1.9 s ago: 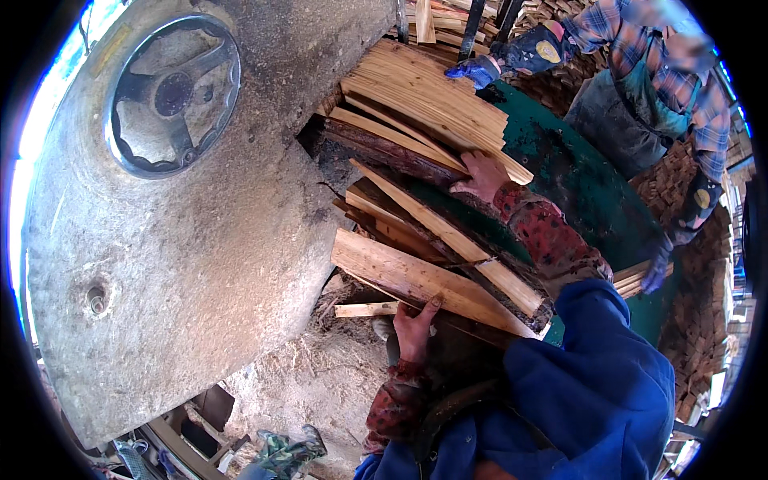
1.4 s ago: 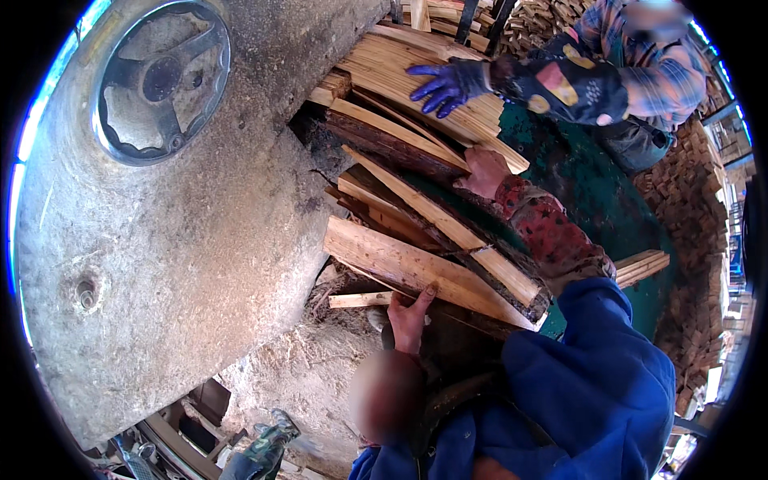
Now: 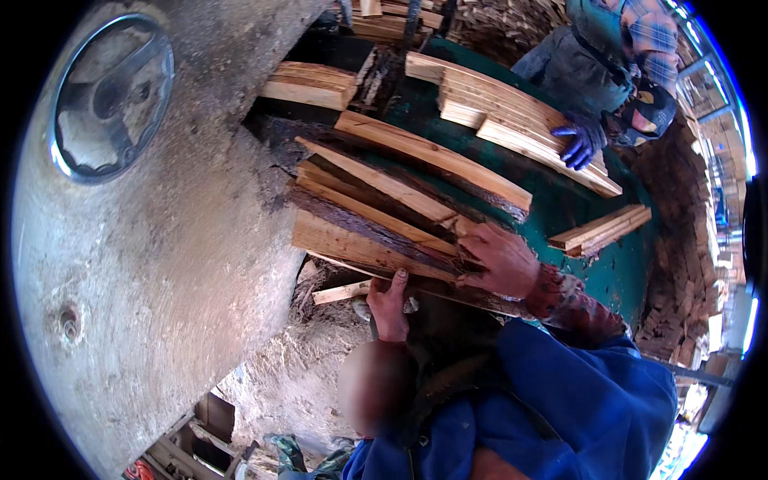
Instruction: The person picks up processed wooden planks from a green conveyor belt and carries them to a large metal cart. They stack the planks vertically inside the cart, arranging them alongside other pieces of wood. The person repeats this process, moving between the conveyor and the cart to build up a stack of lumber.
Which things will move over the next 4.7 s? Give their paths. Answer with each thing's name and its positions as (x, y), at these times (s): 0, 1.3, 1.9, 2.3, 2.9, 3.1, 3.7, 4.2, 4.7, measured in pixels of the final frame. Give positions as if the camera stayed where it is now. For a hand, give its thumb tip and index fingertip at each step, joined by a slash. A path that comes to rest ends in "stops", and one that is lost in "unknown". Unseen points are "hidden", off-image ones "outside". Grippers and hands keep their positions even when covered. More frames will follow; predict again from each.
bundle of bark-edged planks: (390, 228) (395, 241) (392, 260) (405, 289) (529, 347) (558, 371) (581, 425) (599, 433) (620, 425)
left hand: (402, 271)/(393, 266) (395, 279)/(391, 271) (365, 295)/(388, 279) (377, 323)/(397, 304) (490, 385)/(503, 357) (525, 400)/(536, 386) (567, 438)/(565, 434) (592, 440)/(589, 438) (621, 427)/(617, 431)
right hand: (465, 278)/(464, 242) (439, 252)/(446, 215) (430, 302)/(440, 267) (435, 338)/(457, 307) (531, 426)/(560, 389) (543, 445)/(571, 422) (557, 477)/(568, 472) (582, 477)/(590, 472) (612, 456)/(616, 455)

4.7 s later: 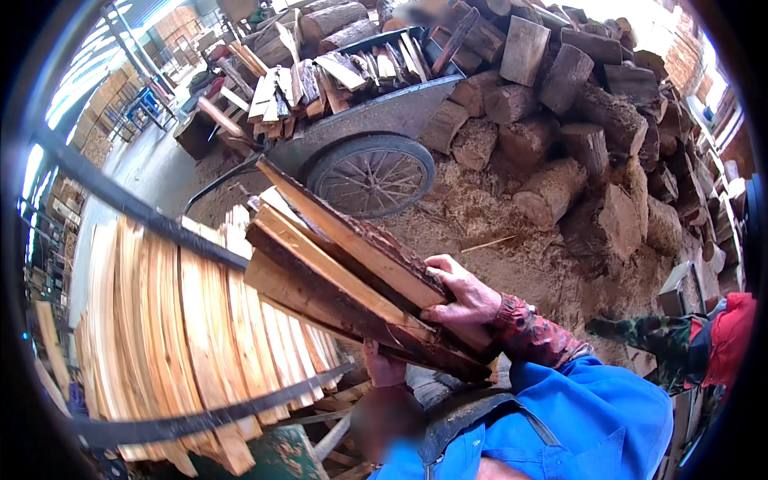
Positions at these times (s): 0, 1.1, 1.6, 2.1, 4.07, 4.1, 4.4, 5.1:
bundle of bark-edged planks: (360, 276) (378, 100) (409, 47) (406, 54) stops
left hand: (363, 338)/(374, 319) (369, 99)/(378, 99) (376, 26)/(380, 37) (361, 99)/(361, 82) (413, 192)/(415, 189) (413, 195)/(415, 192) (402, 211)/(403, 208) (426, 224)/(429, 222)
right hand: (427, 317)/(416, 270) (406, 84)/(408, 75) (426, 20)/(436, 22) (416, 90)/(423, 88) (432, 259)/(433, 265) (433, 262)/(434, 268) (431, 273)/(431, 279) (456, 258)/(457, 264)

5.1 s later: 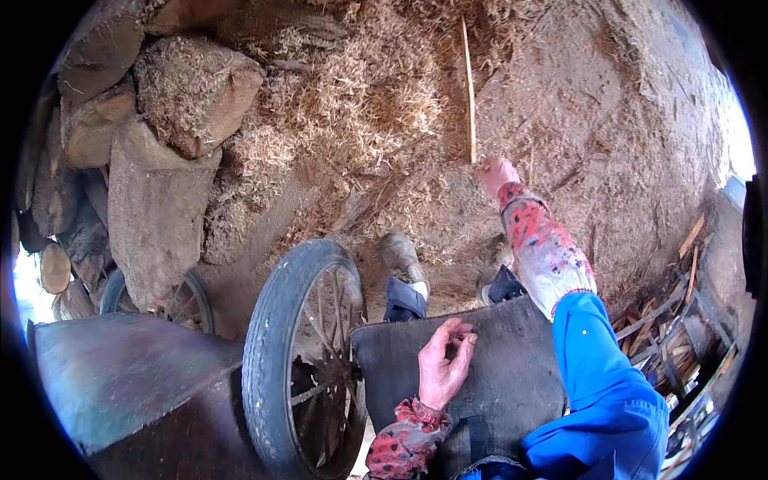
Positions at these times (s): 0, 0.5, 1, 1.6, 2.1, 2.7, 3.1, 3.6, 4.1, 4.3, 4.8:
thin wooden stick: (469, 90) (468, 91) (519, 174) hidden hidden hidden hidden hidden hidden hidden hidden
left hand: (472, 338)/(459, 319) (466, 315)/(455, 295) (470, 332)/(456, 302) unknown
right hand: (476, 171)/(484, 167) (467, 167)/(471, 164) (501, 318)/(488, 314) outside (508, 425)/(510, 398) (556, 399)/(554, 382) (566, 401)/(567, 389) (652, 368)/(644, 363) (674, 340)/(665, 337) (682, 341)/(676, 338) (685, 353)/(682, 350)

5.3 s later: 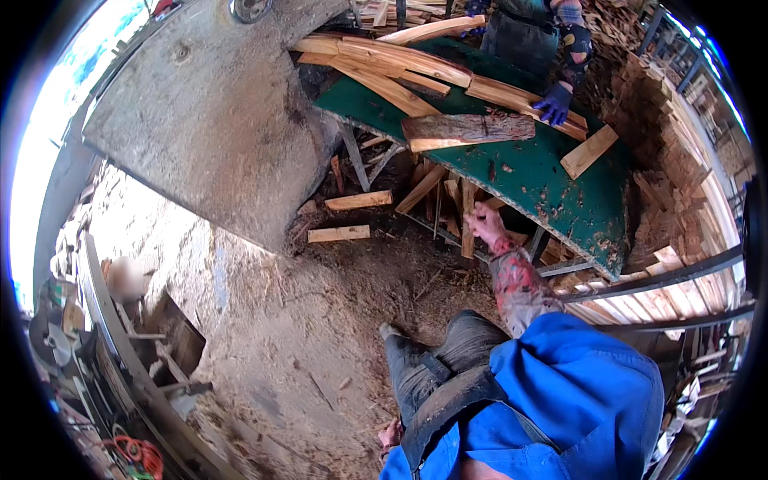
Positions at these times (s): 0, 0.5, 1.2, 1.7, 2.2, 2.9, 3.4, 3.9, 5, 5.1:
thick bark-covered slab: (468, 130) (469, 137) (472, 144) (486, 142) (424, 125) (362, 112) (361, 114) (357, 117) (365, 120) (365, 119)
wide pale plank: (390, 91) (390, 91) (390, 91) (390, 91) (390, 91) (390, 91) (406, 75) (355, 70) stops
left hand: (395, 419)/(397, 424) (311, 343)/(313, 347) (410, 155)/(411, 156) (409, 152)/(412, 154) (394, 136)/(403, 139) (377, 130)/(369, 128) (356, 105)/(354, 110) (358, 114)/(354, 122) stops
right hand: (467, 215)/(471, 208) (462, 163)/(459, 128) (466, 167)/(455, 132) (490, 157)/(492, 127) (407, 138)/(438, 122) (353, 112)/(373, 104) (418, 107)/(424, 85) (366, 91)/(369, 78) (419, 89)/(420, 81) (420, 94)/(419, 79)

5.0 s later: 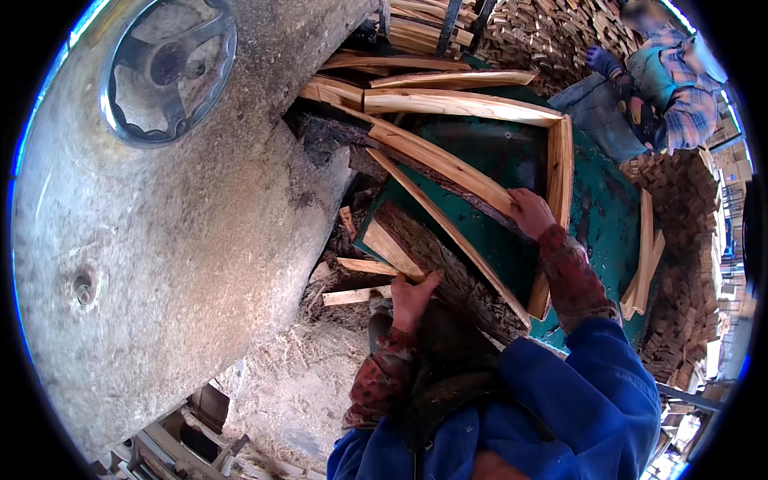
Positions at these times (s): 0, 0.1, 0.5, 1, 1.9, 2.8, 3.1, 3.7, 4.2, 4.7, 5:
thick bark-covered slab: (438, 266) (438, 267) (439, 270) (437, 274) (405, 259) hidden hidden hidden hidden hidden hidden
wide pale plank: (454, 234) (454, 234) (454, 234) (454, 234) (426, 223) (432, 254) (437, 260) (440, 264) (441, 261) (431, 258) (432, 257)
tan plank with bark edge: (444, 168) (425, 159) (440, 175) (445, 193) (457, 205) (442, 186) (444, 187) (564, 226) (643, 244) stops
knotty tapered plank: hidden hidden hidden hidden (335, 118) (335, 118) (335, 118) (456, 232) (454, 228) (450, 223) (451, 223)
left hand: (435, 272)/(425, 269) (436, 271)/(425, 267) (434, 270)/(424, 265) (428, 269)/(422, 267) (437, 267)/(419, 262) stops
right hand: (508, 209)/(507, 189) (508, 218)/(509, 189) (494, 237)/(495, 198) (506, 265)/(501, 242) (456, 263)/(461, 237) (473, 249)/(482, 218) (469, 243)/(475, 214) (540, 315)/(553, 301) (550, 228)/(565, 203) (527, 220)/(548, 200) (527, 235)/(548, 203)

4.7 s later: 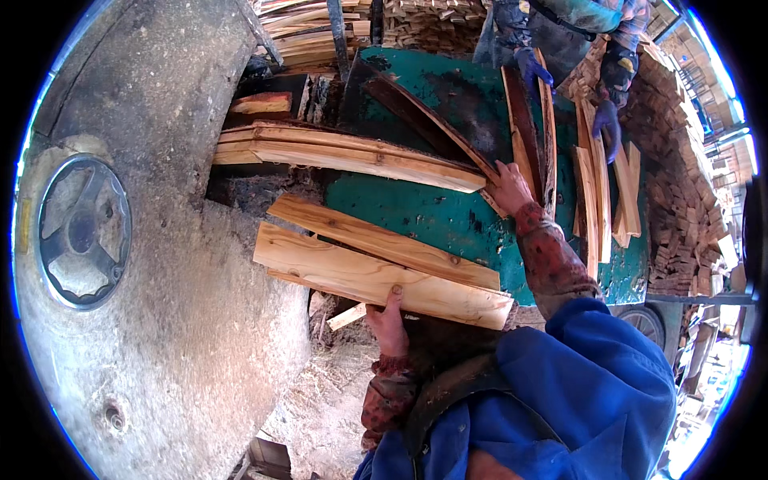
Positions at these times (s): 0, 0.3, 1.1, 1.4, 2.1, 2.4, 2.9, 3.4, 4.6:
wide pale plank: (382, 280) (381, 278) (380, 278) (380, 278) (376, 274) (376, 276) (376, 275) (371, 267) (379, 273)
knotty tapered plank: (384, 242) (384, 242) (385, 243) (355, 225) hidden hidden hidden hidden hidden
thin dark bark slat: (438, 124) (436, 123) (449, 127) (360, 246) (363, 241) (356, 245) hidden hidden hidden
pale slat with reddish bark back: hidden hidden hidden hidden (324, 116) (338, 111) (369, 236) (349, 228) hidden
flat yellowish plank: hidden hidden (250, 173) (250, 173) (250, 173) (250, 173) (250, 173) (251, 187) (393, 250)
right hand: (482, 190)/(497, 161) (487, 205)/(498, 164) (520, 216)/(521, 195) (454, 274)/(455, 250) (382, 131)/(381, 116) (388, 111)/(390, 104) (429, 265)/(425, 250) (300, 201)/(288, 180) (470, 291)/(455, 258)

